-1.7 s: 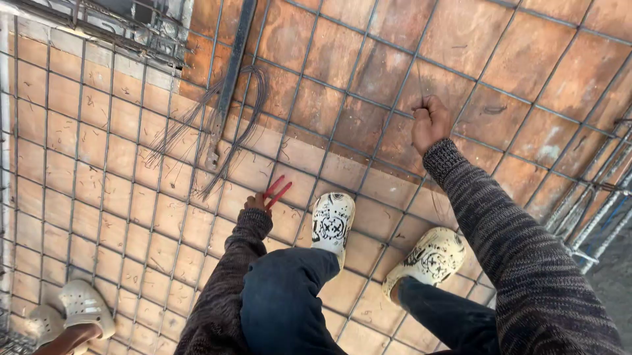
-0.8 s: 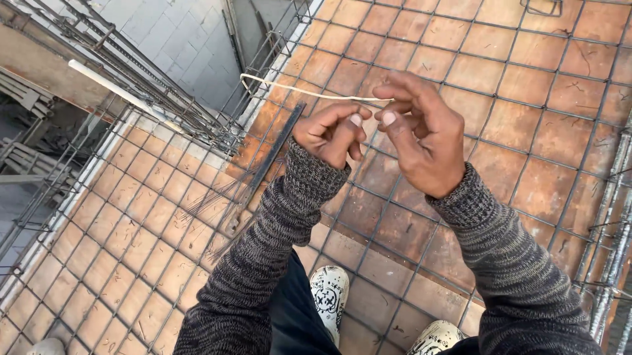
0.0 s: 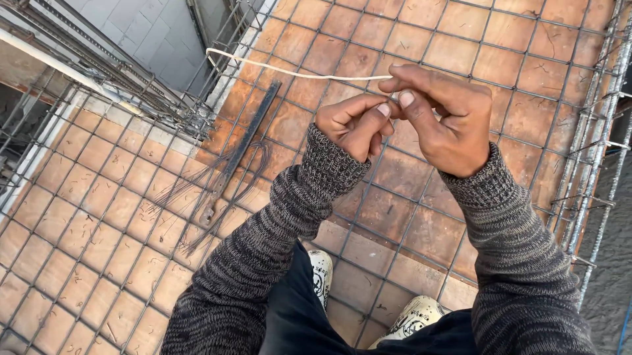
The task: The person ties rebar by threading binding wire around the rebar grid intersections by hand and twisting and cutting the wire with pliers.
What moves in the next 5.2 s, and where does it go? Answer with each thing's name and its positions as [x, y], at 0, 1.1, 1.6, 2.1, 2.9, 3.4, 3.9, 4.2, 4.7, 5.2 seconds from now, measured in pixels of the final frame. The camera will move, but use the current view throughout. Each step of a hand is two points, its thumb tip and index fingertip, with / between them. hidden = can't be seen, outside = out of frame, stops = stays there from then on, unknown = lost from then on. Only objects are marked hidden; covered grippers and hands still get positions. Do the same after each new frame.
length of thin binding wire: [392, 99] [387, 104] [342, 117] [314, 121] [331, 113] [260, 122] [324, 87] [310, 84] [366, 113] [332, 86]
left hand: [383, 107]/[397, 107] [336, 154]/[332, 159] [262, 64]/[270, 54] [199, 68]/[222, 64] [300, 70]/[305, 49] [236, 121]/[269, 89] [320, 101]/[327, 62] [320, 102]/[327, 56] [350, 129]/[371, 111] [330, 120]/[343, 41]
right hand: [408, 91]/[396, 67] [443, 91]/[441, 100] [381, 149]/[385, 168] [378, 149]/[380, 152] [385, 166]/[384, 162] [366, 123]/[365, 125] [382, 144]/[389, 146] [348, 131]/[341, 134] [429, 112]/[443, 120] [361, 149]/[358, 157]

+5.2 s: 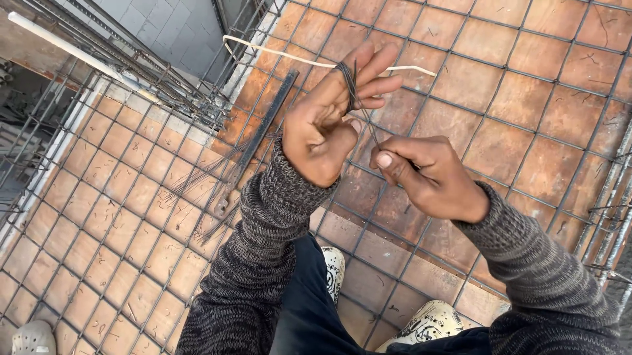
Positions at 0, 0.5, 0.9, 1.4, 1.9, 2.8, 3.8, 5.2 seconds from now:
length of thin binding wire: [351, 89] [361, 142] [383, 123] [362, 96] [405, 99] [429, 119] [415, 125] [441, 131]
left hand: [346, 128]/[365, 40] [376, 165]/[390, 160] [358, 148]/[382, 116] [381, 118]/[391, 58] [410, 122]/[427, 81] [424, 177]/[444, 101] [437, 153]/[437, 124] unknown
right hand: [380, 157]/[376, 166] [432, 107]/[437, 110] [437, 133]/[432, 143] [392, 153]/[376, 145] [398, 146]/[398, 117] [419, 146]/[411, 127] [419, 146]/[422, 130] [479, 161]/[480, 159]

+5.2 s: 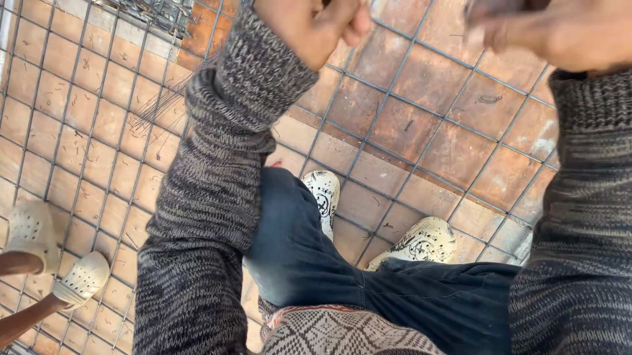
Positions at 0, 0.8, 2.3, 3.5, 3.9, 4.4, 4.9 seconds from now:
length of thin binding wire: [476, 14] [466, 229] hidden hidden hidden hidden hidden
long flat steel bar tool: hidden [246, 14] [454, 211] [464, 200] [452, 207] [478, 193] [477, 183]
right hand: [520, 57]/[521, 54] [461, 207]/[453, 213] [451, 307]/[455, 301] [440, 286]/[458, 273] [430, 296]/[442, 285] [439, 248]/[448, 251] [436, 235]/[445, 239]

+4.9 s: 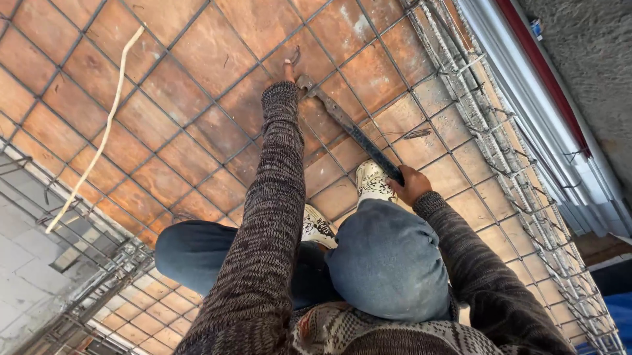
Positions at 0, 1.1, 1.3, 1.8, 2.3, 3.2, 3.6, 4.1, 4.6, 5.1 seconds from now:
length of thin binding wire: hidden [429, 138] [460, 134] [285, 141] [333, 180] [304, 149] [304, 156] [288, 162] [283, 162] [284, 158]
long flat steel bar tool: [357, 135] [249, 198] stops
left hand: [297, 58]/[276, 68] [205, 116]/[204, 120] [240, 121]/[237, 117] [245, 172]/[254, 164] [283, 197]/[283, 195] [236, 156]/[236, 159] [228, 151]/[228, 145] [235, 144]/[238, 148] [241, 147]/[238, 151] [239, 147]/[237, 148]
right hand: [387, 182]/[398, 170] [424, 138]/[423, 141] [444, 139]/[442, 138] [265, 141]/[271, 136] [299, 184]/[300, 183] [274, 146]/[275, 149] [277, 140]/[277, 143] [263, 144]/[262, 148] stops

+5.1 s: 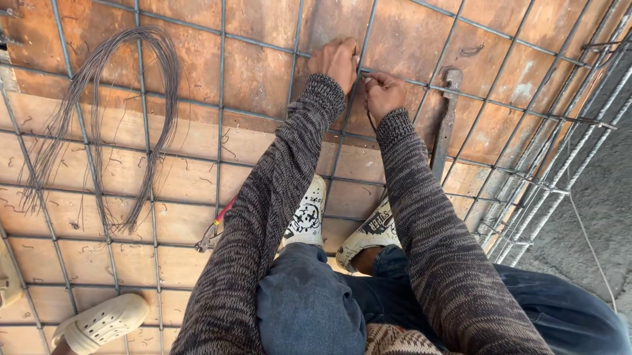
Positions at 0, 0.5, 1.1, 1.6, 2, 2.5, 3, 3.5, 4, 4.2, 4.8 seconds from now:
red-handled pliers: [215, 226] [215, 226] [215, 226] [215, 226] [215, 226] [246, 213] [242, 215] [393, 150] [436, 72] [431, 69] [417, 63]
length of thin binding wire: [370, 114] [366, 121] [353, 72] [353, 53] [365, 80] [368, 69] [385, 109] [385, 109] [385, 109] [391, 104] [388, 101]
left hand: [354, 56]/[350, 52] [356, 82]/[364, 69] [351, 74]/[358, 46] [348, 61]/[354, 56] [277, 65]/[274, 39] [230, 238]/[198, 223] [226, 249]/[214, 247] [356, 188]/[350, 174] [372, 88]/[361, 95] [384, 91]/[376, 95] [371, 88]/[383, 87]
right hand: [368, 78]/[362, 78] [367, 93]/[363, 88] [369, 67]/[371, 65] [363, 74]/[363, 72] [371, 63]/[378, 75] [364, 72]/[371, 57] [356, 78]/[374, 42] [419, 172]/[393, 156] [458, 113]/[462, 91] [444, 111]/[453, 91] [422, 84]/[431, 80]

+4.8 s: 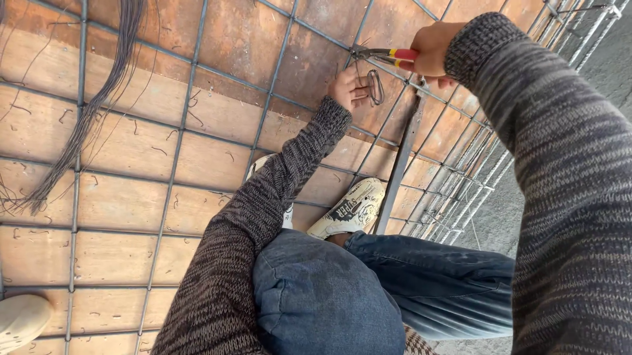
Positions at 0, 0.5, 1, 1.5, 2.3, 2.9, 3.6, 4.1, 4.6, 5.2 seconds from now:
red-handled pliers: [391, 58] [396, 89] [415, 74] [420, 60] [413, 93] [404, 148] [399, 170] [436, 201] [432, 193] [432, 193]
length of thin binding wire: [374, 87] hidden hidden hidden hidden hidden [370, 141] [402, 132] [457, 178] [473, 222]
left hand: [356, 73]/[365, 74] [399, 93]/[417, 64] [426, 75]/[431, 46] [430, 65]/[425, 36] [395, 111]/[425, 63] [455, 130]/[486, 84] [366, 113]/[363, 124] [389, 98]/[400, 64] [422, 154]/[433, 139] [437, 186]/[421, 188]
right hand: [419, 73]/[424, 71] [399, 124]/[407, 114] [431, 101]/[448, 104] [432, 54]/[459, 31] [413, 124]/[412, 116] [410, 177]/[414, 158] [397, 208]/[395, 194] [419, 221]/[421, 221] unknown

